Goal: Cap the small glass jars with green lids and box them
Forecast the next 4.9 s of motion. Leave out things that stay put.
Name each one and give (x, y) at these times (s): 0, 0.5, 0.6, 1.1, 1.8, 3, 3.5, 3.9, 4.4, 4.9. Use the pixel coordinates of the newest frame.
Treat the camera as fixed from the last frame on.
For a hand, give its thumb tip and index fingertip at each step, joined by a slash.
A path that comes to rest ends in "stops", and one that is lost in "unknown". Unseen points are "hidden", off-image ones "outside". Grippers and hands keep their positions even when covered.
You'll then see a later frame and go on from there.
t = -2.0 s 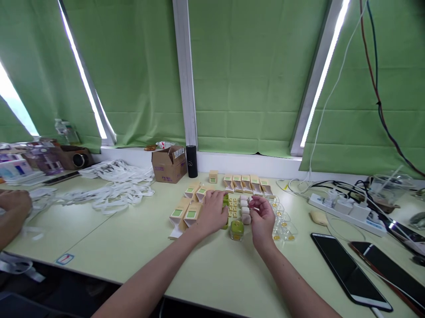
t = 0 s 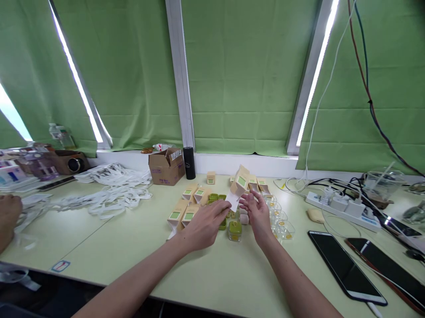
small tan carton with green label: (240, 184) (247, 189) (243, 192) (226, 210) (220, 195) (228, 207) (227, 207) (227, 207) (229, 208) (231, 206)
left hand: (219, 221)/(235, 212) (219, 217)/(226, 207) (224, 211)/(225, 193) (223, 210)/(222, 200) (221, 207)/(220, 194) (227, 211)/(227, 198) (227, 207)/(227, 196) (228, 208)/(228, 198) (229, 209)/(228, 199) (225, 222)/(228, 194)
right hand: (249, 193)/(250, 192) (248, 198)/(248, 192) (245, 201)/(247, 193) (238, 216)/(231, 209) (235, 213)/(241, 196) (236, 210)/(233, 198) (234, 211)/(232, 197) (233, 209)/(233, 198) (234, 208)/(233, 199) (235, 208)/(236, 196)

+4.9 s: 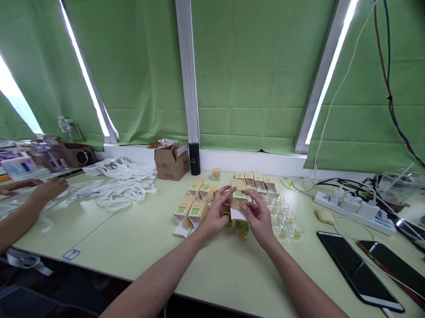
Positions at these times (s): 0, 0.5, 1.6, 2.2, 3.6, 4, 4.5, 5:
small tan carton with green label: (238, 202) (238, 201) (233, 200) (234, 199) (224, 191) (225, 194) (227, 198) (245, 218)
small glass jar with green lid: (242, 229) (242, 229) (242, 229) (242, 229) (242, 229) (242, 228) (250, 219) (262, 208)
left hand: (231, 218)/(236, 190) (237, 211)/(235, 189) (234, 204)/(233, 192) (236, 205)/(233, 195) (226, 196)/(219, 186) (227, 198)/(221, 191) (230, 202)/(225, 193) (243, 223)/(239, 207)
right hand: (243, 204)/(243, 193) (249, 202)/(243, 192) (241, 208)/(239, 196) (241, 206)/(239, 197) (241, 213)/(236, 213) (243, 218)/(242, 216) (251, 221)/(250, 211) (274, 205)/(270, 196)

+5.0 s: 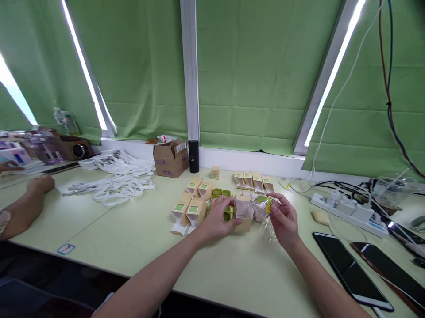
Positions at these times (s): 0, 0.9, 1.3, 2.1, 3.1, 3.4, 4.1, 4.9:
small tan carton with green label: (243, 217) (245, 223) (245, 225) (242, 228) stops
small glass jar with green lid: (262, 208) (262, 206) (253, 207) (247, 217) (242, 223) (242, 224) (243, 226) hidden
left hand: (241, 222)/(237, 206) (240, 219)/(246, 213) (240, 216)/(241, 204) (231, 217)/(240, 202) (232, 217)/(240, 201) (232, 217)/(240, 201) (236, 213)/(240, 202) (238, 218)/(238, 205)
right hand: (272, 205)/(269, 196) (270, 206)/(272, 196) (260, 210)/(264, 198) (249, 221)/(249, 211) (246, 219)/(243, 224) (246, 219)/(242, 226) (255, 212)/(253, 202) (248, 216)/(249, 203)

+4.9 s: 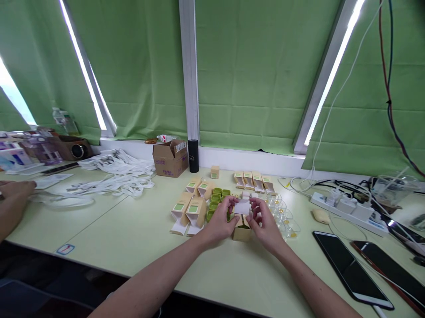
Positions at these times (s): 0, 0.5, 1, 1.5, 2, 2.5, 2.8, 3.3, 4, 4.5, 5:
left hand: (238, 218)/(238, 204) (239, 218)/(237, 206) (234, 218)/(240, 216) (238, 215)/(238, 217) (238, 223)/(236, 224) (237, 228)/(234, 228) (237, 227)/(234, 229) (237, 214)/(238, 217) (236, 214)/(239, 218) (235, 214)/(230, 224) (239, 217)/(240, 212)
right hand: (248, 215)/(249, 202) (248, 216)/(247, 205) (254, 219)/(250, 219) (251, 222)/(251, 223) (251, 228)/(252, 228) (251, 229)/(252, 232) (251, 230)/(253, 234) (250, 230)/(251, 225) (262, 226)/(256, 222) (264, 218)/(259, 215) (266, 214)/(261, 215)

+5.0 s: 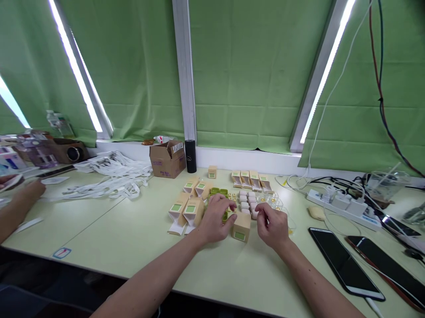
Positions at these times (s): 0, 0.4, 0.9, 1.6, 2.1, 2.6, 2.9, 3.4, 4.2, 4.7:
small tan carton with green label: (242, 227) (245, 228) (232, 177) (214, 178) stops
left hand: (236, 216)/(236, 211) (241, 234)/(253, 215) (228, 185)/(237, 171) (214, 179)/(218, 171) (209, 179)/(213, 168) (206, 183)/(211, 182) (206, 182)/(211, 181) (211, 178)/(217, 175) (223, 221)/(220, 222) (225, 222)/(223, 229)
right hand: (262, 213)/(257, 214) (263, 211)/(257, 211) (262, 212)/(256, 211) (260, 214)/(253, 213) (259, 214)/(253, 213) (258, 214)/(252, 213) (258, 214)/(252, 213) (258, 215)/(251, 213) (246, 219)/(246, 218) (246, 221)/(242, 216)

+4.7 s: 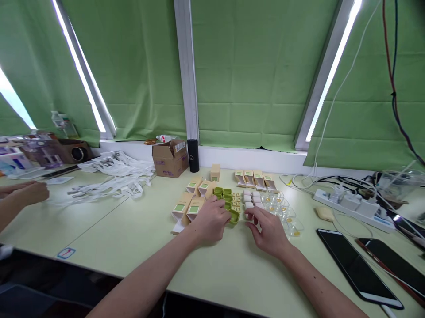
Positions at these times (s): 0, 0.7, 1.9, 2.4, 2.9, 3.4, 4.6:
green square lid: (233, 216) (241, 208) (246, 217) (228, 196) (229, 199) (229, 198) (239, 210)
small yellow plastic piece: hidden hidden hidden hidden (239, 212) (243, 214) (253, 212)
left hand: (229, 223)/(227, 229) (237, 208)/(232, 212) (236, 222)/(250, 214) (226, 197)/(230, 193) (228, 199)/(231, 198) (228, 199)/(232, 199) (235, 208)/(240, 217)
right hand: (251, 221)/(246, 216) (248, 220)/(246, 203) (244, 223)/(242, 209) (245, 224)/(238, 218) (242, 225)/(237, 219) (250, 216)/(243, 218) (252, 213)/(253, 210)

